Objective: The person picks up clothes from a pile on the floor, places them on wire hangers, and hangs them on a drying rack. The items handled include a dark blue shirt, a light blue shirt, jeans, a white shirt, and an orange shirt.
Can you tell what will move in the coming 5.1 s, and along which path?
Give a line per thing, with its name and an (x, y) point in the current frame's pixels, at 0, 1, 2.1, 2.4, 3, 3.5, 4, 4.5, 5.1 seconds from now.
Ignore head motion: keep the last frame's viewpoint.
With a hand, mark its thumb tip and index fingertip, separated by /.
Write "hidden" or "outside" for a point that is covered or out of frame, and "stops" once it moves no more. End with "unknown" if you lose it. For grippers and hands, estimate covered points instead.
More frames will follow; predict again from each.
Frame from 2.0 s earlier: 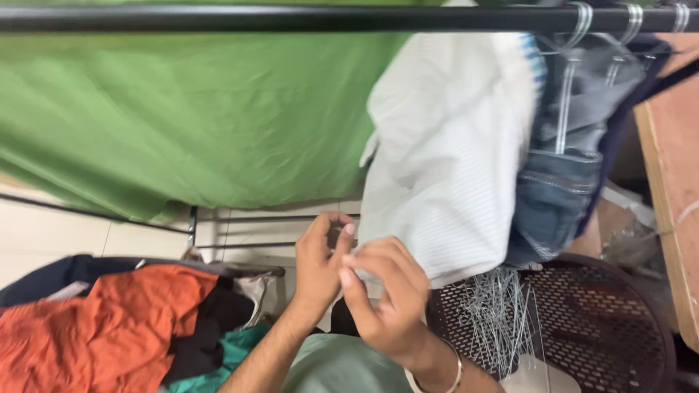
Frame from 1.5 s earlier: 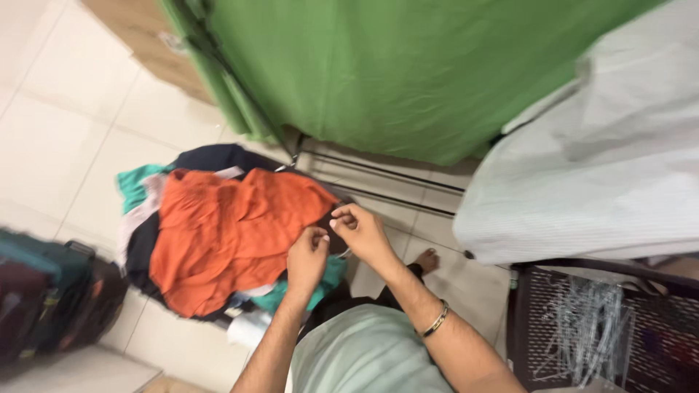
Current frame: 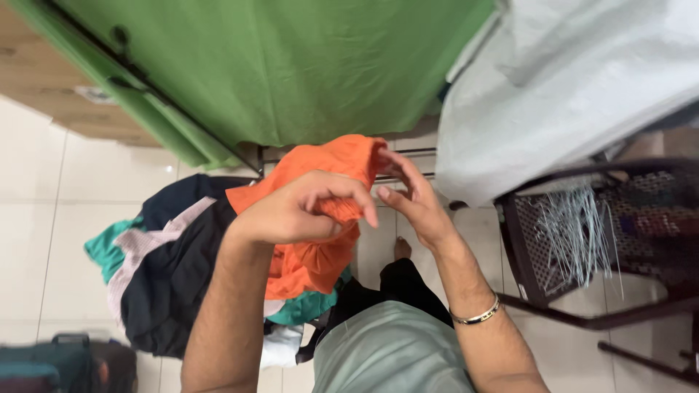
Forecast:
orange shorts: (317, 218) (698, 219) (678, 212) (621, 232) (583, 225) (573, 229) (571, 218) (576, 218) (604, 216)
left hand: (328, 233)/(368, 226) (631, 176)/(660, 155) (599, 152)/(603, 143) (626, 204)/(627, 193) (596, 231)/(608, 215) (573, 221)/(583, 207) (570, 221)/(579, 209) (572, 223)/(582, 211) (601, 223)/(613, 213)
right hand: (378, 190)/(380, 152) outside outside (680, 249)/outside (602, 236)/(605, 222) (598, 229)/(597, 226) (583, 228)/(588, 226) (607, 224)/(611, 223) (611, 237)/(619, 239)

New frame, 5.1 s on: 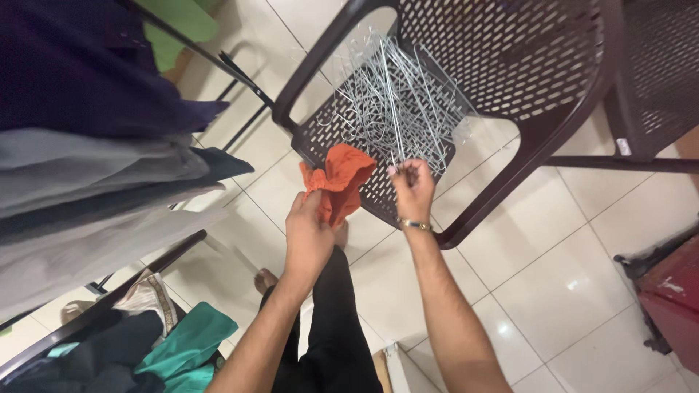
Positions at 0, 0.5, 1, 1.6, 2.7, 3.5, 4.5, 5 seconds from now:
orange shorts: (340, 181) (292, 280) outside outside outside outside outside outside
wire hanger: (396, 136) (340, 187) (277, 294) outside outside outside outside outside
left hand: (319, 222)/(325, 191) outside/(224, 373) outside outside outside outside outside outside
right hand: (393, 171)/(402, 166) (342, 234)/(352, 209) (285, 350)/(283, 323) outside outside outside outside outside

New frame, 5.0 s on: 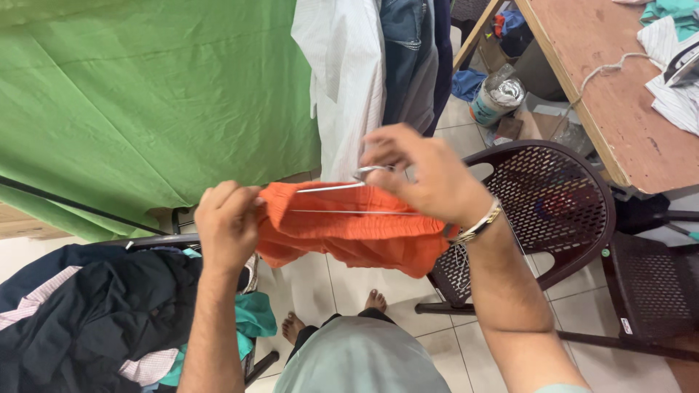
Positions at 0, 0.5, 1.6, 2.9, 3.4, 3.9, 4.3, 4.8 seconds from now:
orange shorts: (349, 227) (331, 220) (317, 196) (331, 210) (345, 159) (356, 110) (352, 109) (347, 107)
wire hanger: (355, 194) (318, 170) (318, 143) (317, 105) (329, 8) outside outside outside
left hand: (252, 205)/(258, 195) (218, 193)/(219, 192) (220, 194)/(221, 193) (253, 80)/(250, 64) (315, 56)/(299, 26) (326, 39)/(310, 13) (334, 57)/(319, 32) (331, 76)/(309, 46)
right hand: (371, 179)/(372, 144) (417, 182)/(420, 154) (380, 135)/(401, 100) (370, 136)/(361, 131) (351, 47)/(348, 43) outside (369, 31)/(381, 16) (373, 56)/(396, 31)

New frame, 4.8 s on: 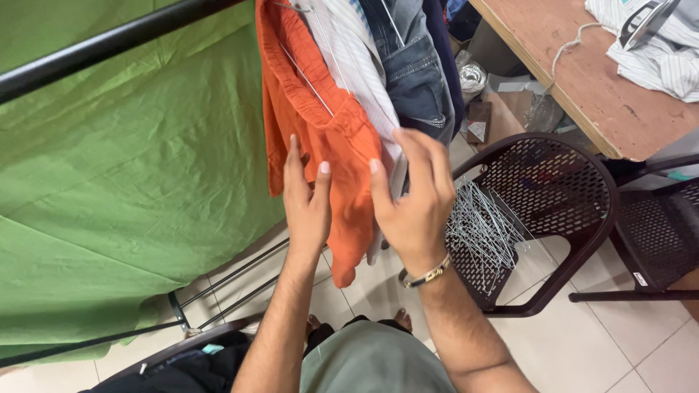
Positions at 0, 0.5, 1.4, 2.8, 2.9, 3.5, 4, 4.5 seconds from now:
black garment: outside outside outside outside outside (170, 354) (254, 344) (329, 338)
left hand: (326, 165)/(293, 137) (306, 237)/(276, 212) outside outside outside outside (148, 392)/(131, 372) (291, 354)/(302, 323)
right hand: (378, 161)/(397, 134) (316, 252)/(318, 233) outside/(178, 392) outside outside (141, 343)/(129, 332) (225, 326)/(215, 324) (334, 351)/(337, 323)

